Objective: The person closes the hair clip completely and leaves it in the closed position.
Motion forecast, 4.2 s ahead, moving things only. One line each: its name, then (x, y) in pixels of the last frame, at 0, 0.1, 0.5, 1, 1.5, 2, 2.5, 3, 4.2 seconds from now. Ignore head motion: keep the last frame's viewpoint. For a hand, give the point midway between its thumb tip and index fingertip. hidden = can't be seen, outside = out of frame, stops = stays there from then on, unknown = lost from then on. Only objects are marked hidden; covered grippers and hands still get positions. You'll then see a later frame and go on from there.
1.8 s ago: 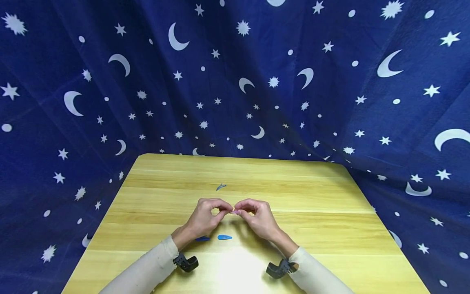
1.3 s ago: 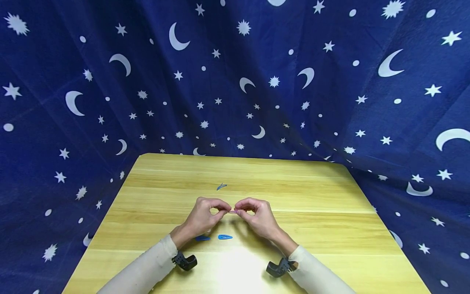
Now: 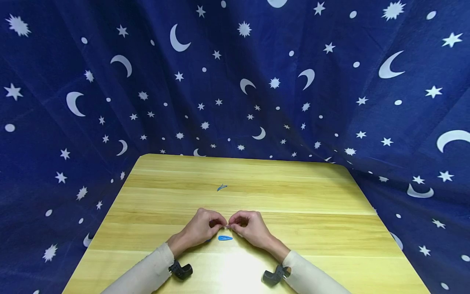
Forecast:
left hand: (230, 229) (230, 230) (230, 231) (229, 230) (228, 222) (223, 204) (221, 193) (222, 187) (224, 188)
right hand: (234, 228) (233, 228) (233, 229) (233, 229) (236, 226) (236, 210) (233, 195) (232, 186) (226, 185)

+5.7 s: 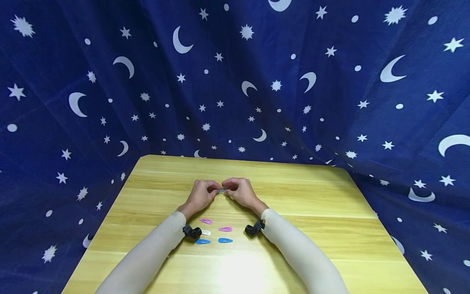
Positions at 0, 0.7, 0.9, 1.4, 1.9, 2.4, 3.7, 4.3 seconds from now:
blue snap hair clip: (222, 191) (224, 191) (225, 192) (224, 195) (224, 198) (224, 198) (224, 201) (224, 204)
left hand: (224, 191) (226, 191) (227, 192) (226, 195) (226, 197) (227, 198) (226, 202) (227, 204)
right hand: (227, 190) (231, 191) (231, 192) (231, 196) (230, 199) (231, 198) (231, 203) (231, 206)

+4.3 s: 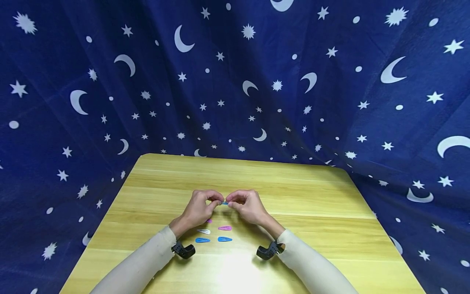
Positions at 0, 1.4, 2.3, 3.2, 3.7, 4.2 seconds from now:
blue snap hair clip: (225, 203) (227, 205) (226, 209) (225, 217) (225, 220) (225, 221)
left hand: (227, 203) (225, 207) (226, 211) (226, 219) (227, 222) (227, 223)
right hand: (231, 205) (232, 207) (232, 210) (232, 218) (232, 221) (232, 224)

